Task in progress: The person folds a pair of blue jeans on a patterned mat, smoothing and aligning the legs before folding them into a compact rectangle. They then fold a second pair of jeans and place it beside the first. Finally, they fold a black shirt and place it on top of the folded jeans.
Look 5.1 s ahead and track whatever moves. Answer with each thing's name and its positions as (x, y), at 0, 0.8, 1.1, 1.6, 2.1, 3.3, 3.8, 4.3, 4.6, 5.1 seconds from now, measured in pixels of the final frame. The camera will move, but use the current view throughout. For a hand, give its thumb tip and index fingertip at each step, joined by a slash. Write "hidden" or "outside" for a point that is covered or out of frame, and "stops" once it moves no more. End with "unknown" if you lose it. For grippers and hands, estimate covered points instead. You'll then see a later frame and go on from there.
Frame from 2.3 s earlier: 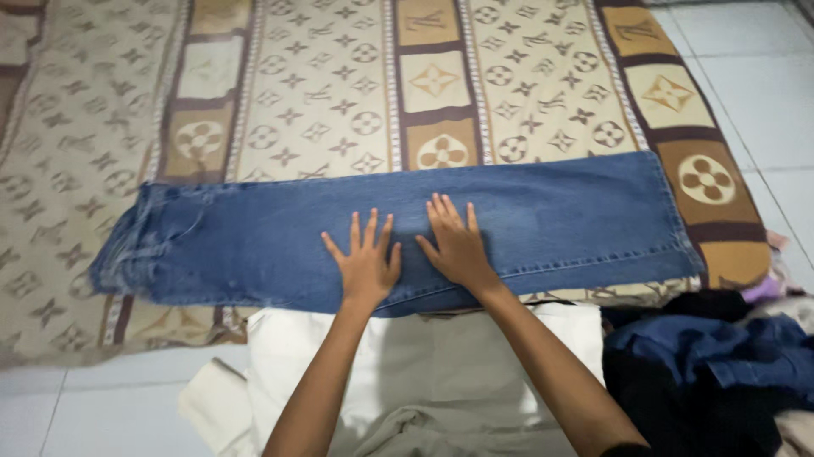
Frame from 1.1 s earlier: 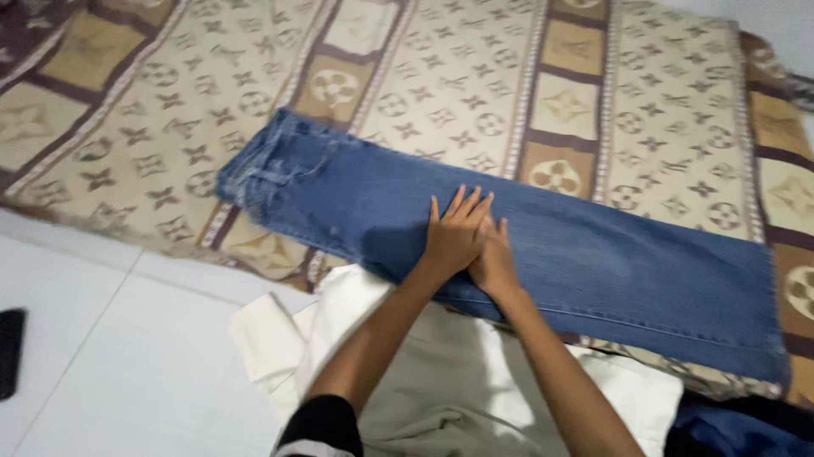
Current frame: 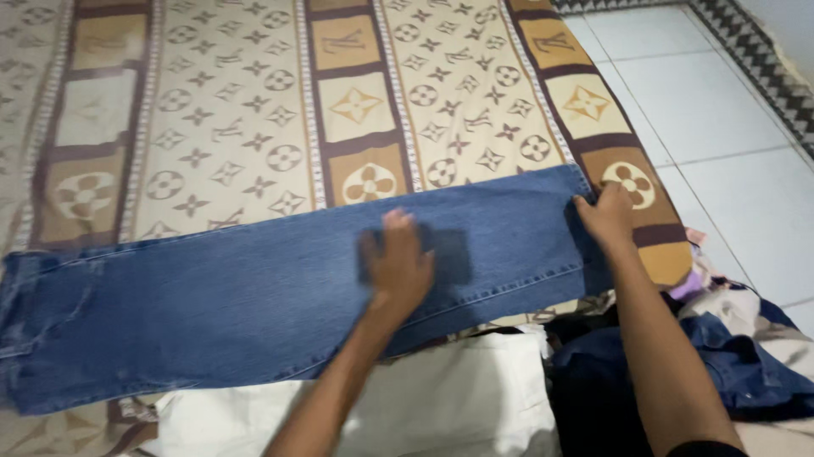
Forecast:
faded blue jeans: (312, 289) (326, 281) (276, 292) (283, 296) (261, 302) (255, 296) (258, 293) (242, 302) (242, 301) (192, 319)
left hand: (428, 253)/(407, 217) (487, 224)/(464, 197) (459, 225)/(440, 214) (466, 237)/(451, 222) (482, 329)/(480, 302) (429, 265)/(402, 230) (428, 263)/(399, 228) (382, 263)/(362, 235) (379, 266)/(365, 236) (376, 266)/(363, 241)
right hand: (572, 200)/(596, 189) (539, 186)/(546, 156) (425, 231)/(432, 208) (404, 264)/(411, 234) (393, 249)/(406, 244) (448, 181)/(444, 186) (451, 187)/(462, 183) (492, 241)/(510, 248) (479, 244)/(487, 247) (330, 248)/(345, 220)

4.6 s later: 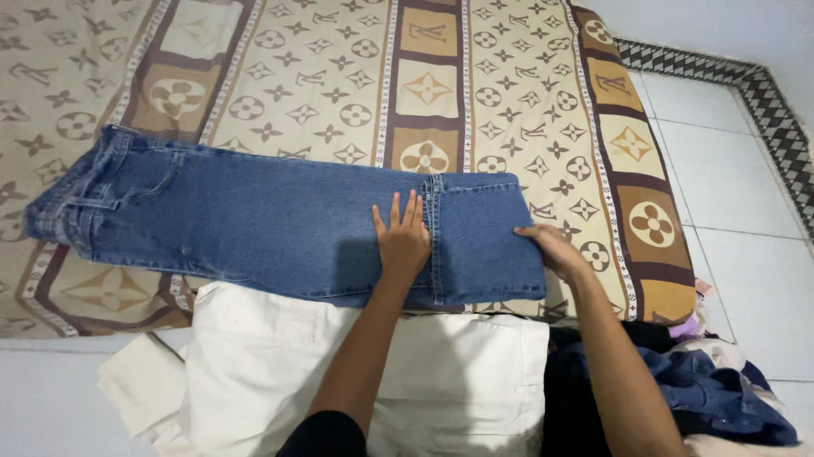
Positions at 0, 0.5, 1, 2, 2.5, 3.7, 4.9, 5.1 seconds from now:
faded blue jeans: (295, 226) (254, 227) (242, 225) (254, 241) (271, 234) (395, 229) (352, 230) (350, 239)
left hand: (422, 226)/(417, 197) (414, 230)/(409, 204) (411, 249)/(400, 225) (340, 244)/(336, 214) (340, 234)/(337, 200) (451, 241)/(449, 212) (405, 278)/(408, 263) (367, 331)/(377, 318)
right hand: (515, 228)/(518, 235) (402, 188)/(417, 169) (322, 209)/(338, 188) (426, 218)/(445, 203) (431, 226)/(439, 227) (524, 210)/(535, 204) (348, 243)/(346, 214) (349, 253)/(340, 229)

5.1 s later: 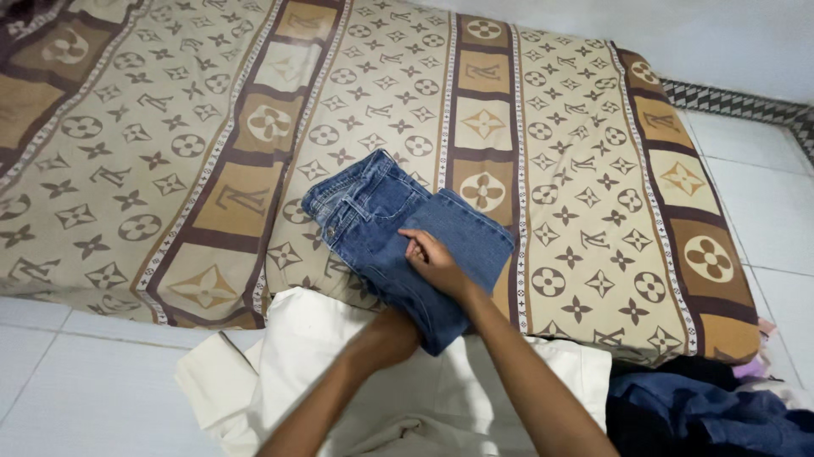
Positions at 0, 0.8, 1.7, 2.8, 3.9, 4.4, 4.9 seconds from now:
faded blue jeans: (410, 244) (439, 250) (471, 248) (398, 236) (402, 253) (427, 268) (487, 233)
left hand: (421, 327)/(429, 316) (461, 241)/(454, 211) (463, 224)/(461, 204) (388, 250)/(402, 232) (410, 296)/(418, 302) (403, 323)/(399, 304) (433, 250)/(436, 236)
right hand: (408, 256)/(401, 235) (520, 267)/(528, 252) (552, 231)/(541, 227) (346, 233)/(365, 210) (444, 269)/(434, 273) (458, 300)/(444, 279) (534, 268)/(508, 251)

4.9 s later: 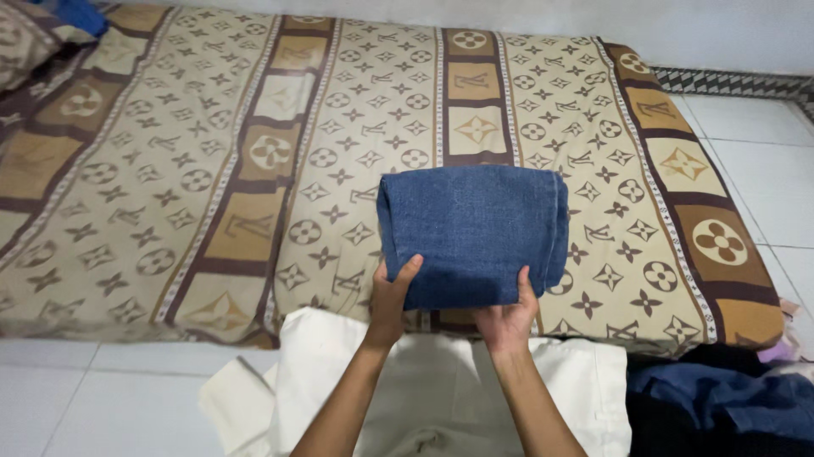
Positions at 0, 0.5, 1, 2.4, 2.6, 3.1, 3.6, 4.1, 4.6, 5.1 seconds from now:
faded blue jeans: (472, 236) (456, 97) (452, 50) (448, 60) stops
darker blue flared jeans: (719, 396) (719, 396) (719, 396) (719, 396) (719, 396) (804, 383) (802, 386) (738, 313) (659, 248) (672, 236)
left hand: (415, 257)/(420, 244) (420, 92)/(414, 89) (424, 43)/(411, 43) (550, 268)/(556, 253) (674, 319)/(686, 307) (803, 405)/(788, 375) (806, 394)/(787, 374) outside outside/(781, 69) (704, 52)/(682, 53)
right hand: (524, 267)/(499, 252) (486, 109)/(483, 103) (476, 58)/(476, 53) (668, 320)/(671, 298) outside outside outside (804, 437)/outside (730, 441)/(751, 413) outside

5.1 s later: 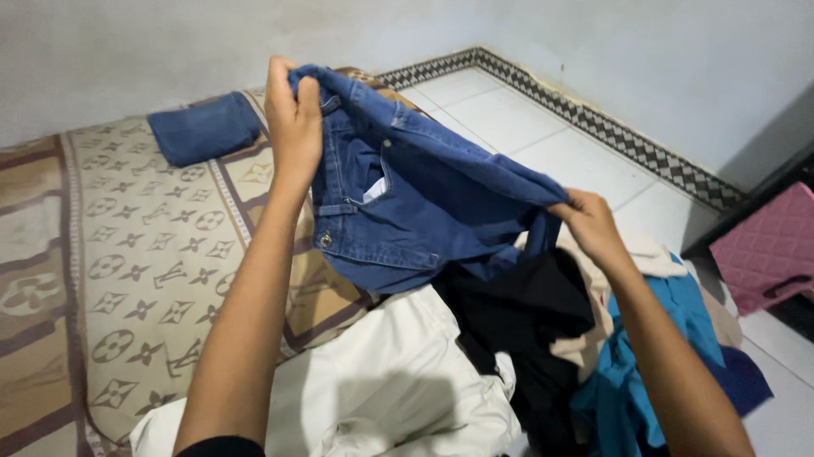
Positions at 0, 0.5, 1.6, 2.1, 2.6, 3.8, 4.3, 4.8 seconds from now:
darker blue flared jeans: (413, 190) (307, 165) (237, 261) (238, 260) (236, 268) (254, 272) (255, 288) (262, 282)
left hand: (306, 77)/(299, 80) (25, 85)/(14, 81) outside outside (18, 288)/outside outside outside (311, 310)/(309, 269)
right hand: (550, 205)/(547, 207) (446, 69)/(453, 78) (477, 166)/(463, 156) (442, 140)/(433, 132) (399, 141)/(398, 131) (505, 214)/(506, 211) (446, 197)/(438, 185) (507, 215)/(515, 223)

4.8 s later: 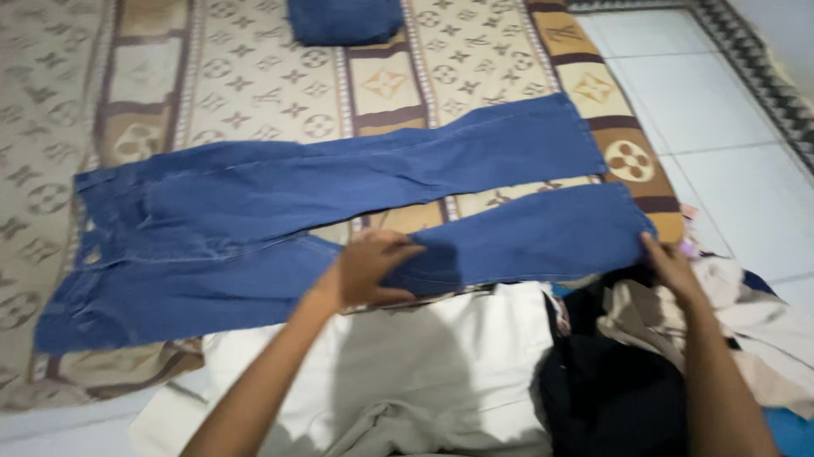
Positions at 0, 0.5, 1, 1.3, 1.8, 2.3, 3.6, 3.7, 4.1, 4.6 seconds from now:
darker blue flared jeans: (343, 222) (339, 225) (341, 219) (344, 219) (340, 225) (328, 233) (294, 177) (289, 157) (296, 159) (320, 173)
left hand: (404, 299)/(414, 251) (460, 274)/(467, 266) (467, 229)/(475, 219) (453, 206)/(451, 203) (409, 210)/(389, 221) (291, 139)/(288, 141) (79, 93)/(58, 98) (89, 94)/(68, 105) (101, 159)/(71, 174) (83, 242)/(62, 244)
right hand: (643, 239)/(644, 248) (672, 255)/(669, 244) (754, 230)/(762, 203) (685, 167)/(692, 154) (605, 168)/(612, 152) (581, 165)/(581, 148) unknown

